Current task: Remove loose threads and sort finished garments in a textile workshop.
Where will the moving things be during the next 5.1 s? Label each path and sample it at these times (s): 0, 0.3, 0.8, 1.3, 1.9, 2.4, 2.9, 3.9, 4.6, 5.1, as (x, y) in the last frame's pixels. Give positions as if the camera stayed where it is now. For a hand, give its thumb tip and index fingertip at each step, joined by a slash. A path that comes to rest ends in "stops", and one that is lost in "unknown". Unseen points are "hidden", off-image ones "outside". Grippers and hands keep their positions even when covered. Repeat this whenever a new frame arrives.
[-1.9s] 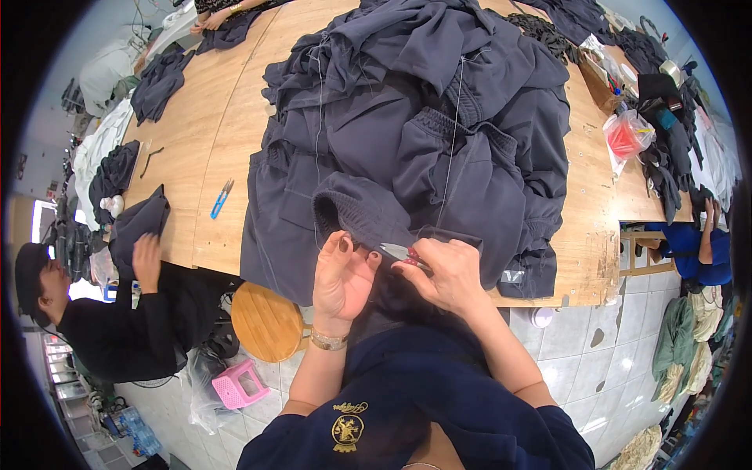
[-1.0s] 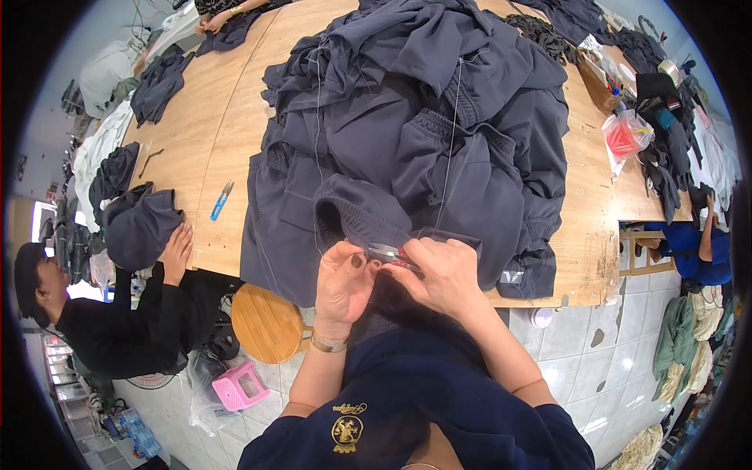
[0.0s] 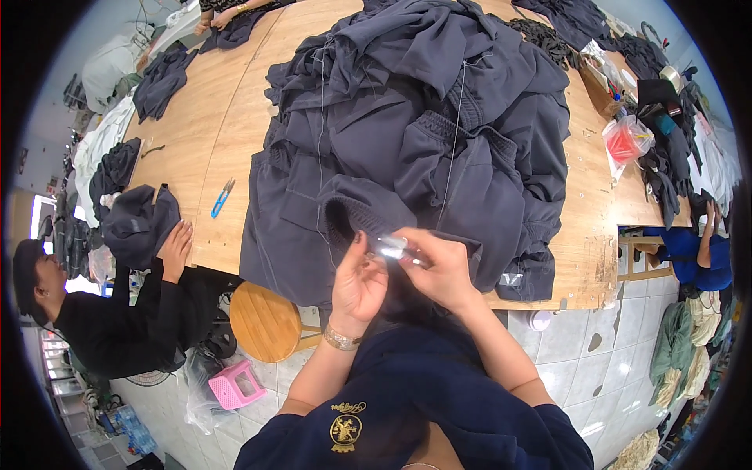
red-handled thread snips: (403, 251) (430, 251) (421, 262) (425, 253) (429, 248) (435, 238) (431, 229) (436, 246) (473, 218) (444, 234)
dark gray shorts: (381, 241) (388, 243) (387, 241) (387, 242) (389, 242) (392, 244) (390, 244) (384, 256) (391, 248) (377, 253)
left hand: (357, 235)/(359, 235) (374, 232)/(379, 227) (367, 233)/(380, 228) (359, 227)/(372, 226) (361, 229)/(375, 224) (373, 235)/(379, 222) (360, 227)/(368, 215) (324, 229)/(336, 217) (332, 220)/(338, 200) (346, 228)/(343, 223)
right hand: (402, 253)/(404, 234) (422, 244)/(420, 234) (415, 250)/(415, 234) (411, 264)/(433, 255) (415, 255)/(432, 248) (414, 233)/(415, 231) (413, 233)/(409, 224) (412, 250)/(432, 244) (454, 215)/(444, 219) (419, 229)/(424, 215)

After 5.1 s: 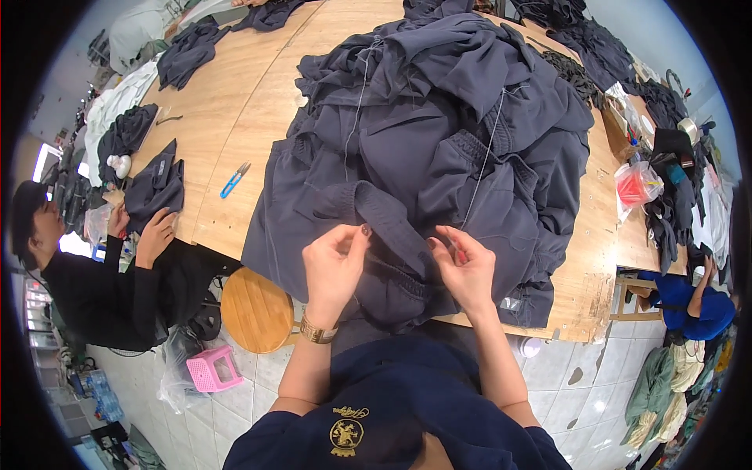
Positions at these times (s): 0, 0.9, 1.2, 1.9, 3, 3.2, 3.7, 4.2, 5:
red-handled thread snips: (458, 253) (499, 197) (503, 203) (520, 215) (516, 220) (510, 224) (515, 230) (560, 227) (534, 230)
dark gray shorts: (390, 261) (404, 265) (416, 259) (419, 231) (419, 241) (416, 243) (410, 250) (383, 259) (434, 212)
left hand: (364, 232)/(361, 226) (341, 242)/(365, 231) (340, 222)/(360, 226) (335, 229)/(365, 212) (326, 214)/(379, 203) (331, 222)/(376, 212) (331, 249)/(349, 220) (249, 217)/(247, 186) (379, 238)/(366, 233)
right hand: (434, 244)/(442, 231) (482, 204)/(476, 205) (484, 204)/(479, 204) (515, 207)/(504, 202) (502, 218)/(492, 215) (493, 221)/(487, 221) (481, 247)/(488, 238) (510, 220)/(529, 232) (506, 224)/(504, 230)

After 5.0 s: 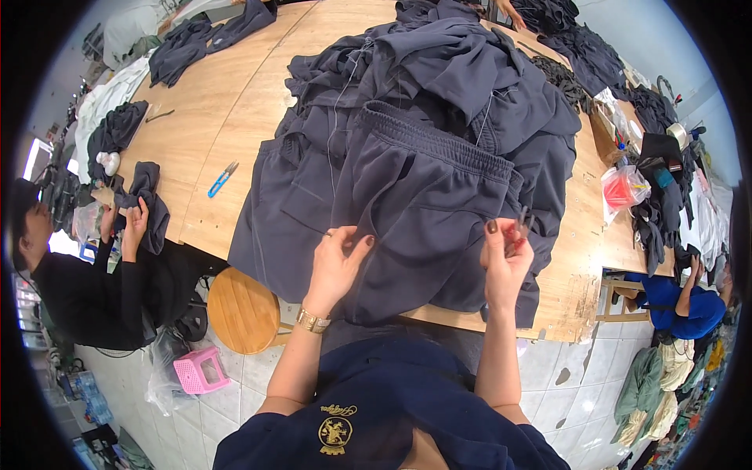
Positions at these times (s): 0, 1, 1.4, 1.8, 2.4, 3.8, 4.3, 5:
red-handled thread snips: (521, 230) (436, 248) (426, 245) (414, 244) (425, 241) (463, 243) (426, 251) (418, 250)
left hand: (366, 237)/(353, 231) (390, 252)/(384, 211) (384, 245)/(381, 218) (383, 246)/(383, 223) (393, 251)/(383, 207) (397, 242)/(395, 229) (393, 240)/(390, 225) (390, 239)/(391, 224)
right hand: (493, 224)/(490, 230) (410, 239)/(414, 237) (411, 252)/(425, 244) (406, 253)/(425, 247) (404, 240)/(411, 231) (433, 233)/(437, 223) (414, 258)/(431, 257) (406, 257)/(428, 256)

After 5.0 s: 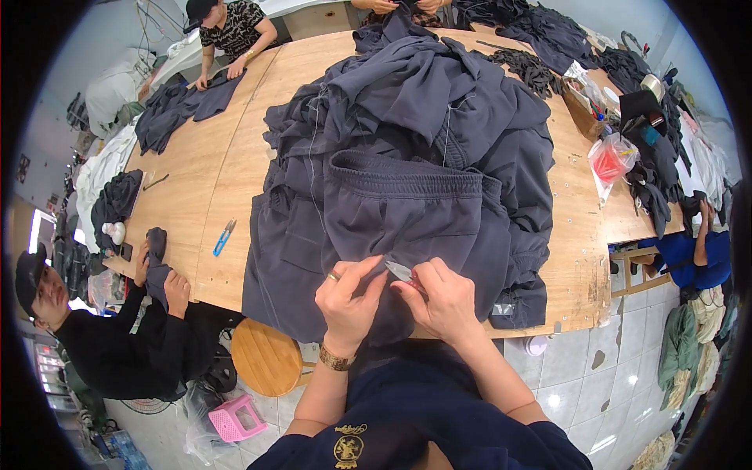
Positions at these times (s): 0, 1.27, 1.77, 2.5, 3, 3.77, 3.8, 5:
red-handled thread snips: (407, 276) outside (566, 220) (507, 227) (481, 240) (472, 244) (466, 244) hidden
dark gray shorts: (405, 235) (374, 152) (434, 205) (431, 209) (433, 212) (444, 219) stops
left hand: (379, 271)/(375, 258) (269, 235)/(260, 228) (378, 282)/(368, 262) (395, 242)/(392, 233) (390, 247)/(393, 234) (408, 218)/(405, 225) (409, 218)/(406, 226) (414, 222)/(410, 231)
right hand: (397, 285)/(418, 280) (514, 16)/(523, 8) (544, 230)/(551, 225) (478, 222)/(496, 230) (460, 239)/(474, 242) (447, 252)/(462, 250) (445, 254)/(461, 252) unknown

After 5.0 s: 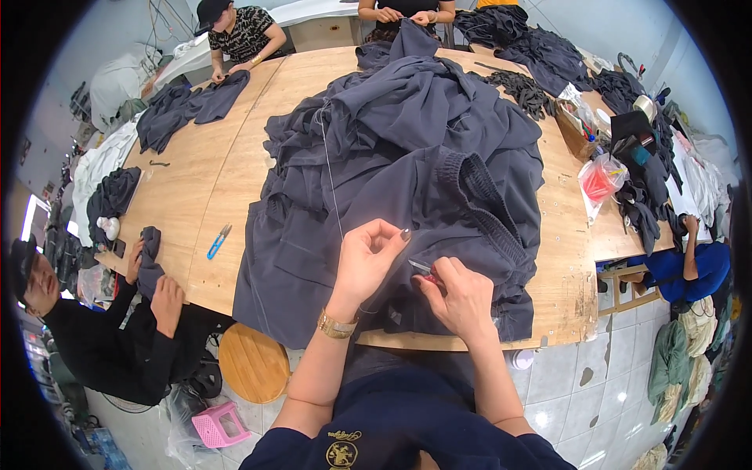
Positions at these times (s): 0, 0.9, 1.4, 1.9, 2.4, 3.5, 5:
red-handled thread snips: hidden (431, 261) (435, 269) (432, 269) (444, 266) (415, 280) (447, 253)
left hand: (406, 235)/(402, 243) (400, 237)/(398, 234) (400, 271)/(398, 260) (391, 263)/(390, 263) (391, 262)/(392, 259) (391, 266)/(393, 266) (383, 265)/(382, 265)

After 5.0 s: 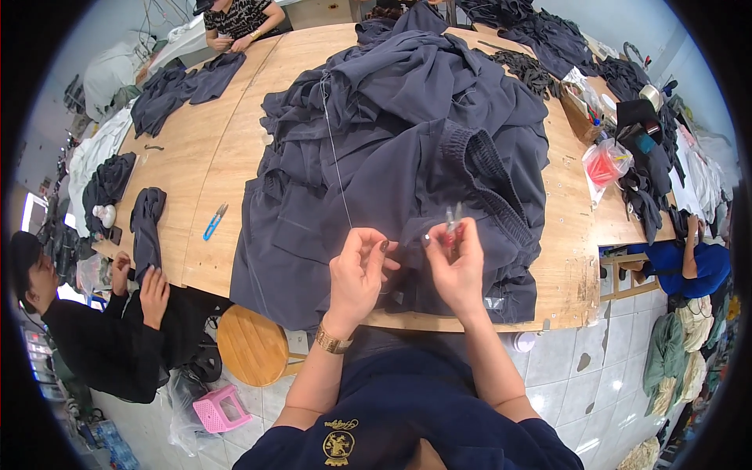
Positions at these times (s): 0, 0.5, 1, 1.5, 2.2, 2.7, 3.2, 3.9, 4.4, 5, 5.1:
red-handled thread snips: (451, 230) (437, 237) (479, 242) (435, 242) (439, 247) (428, 253) (429, 256) (453, 240) (470, 251) (440, 256) (431, 261)
left hand: (384, 242)/(383, 241) (382, 245)/(376, 237) (397, 265)/(393, 257) (395, 260)/(400, 250) (385, 248)/(395, 251) (386, 247)/(394, 253) (386, 249)/(392, 252) (385, 251)/(390, 254) (385, 250)/(388, 261) (382, 247)/(389, 260) unknown
right hand: (427, 239)/(441, 235) (413, 248)/(432, 242) (443, 243)/(463, 246) (412, 250)/(423, 237) (431, 261)/(446, 255) (415, 267)/(439, 253) (416, 268)/(439, 255) (435, 251)/(450, 241) (443, 244)/(448, 238) (421, 271)/(435, 259) (418, 271)/(436, 260)

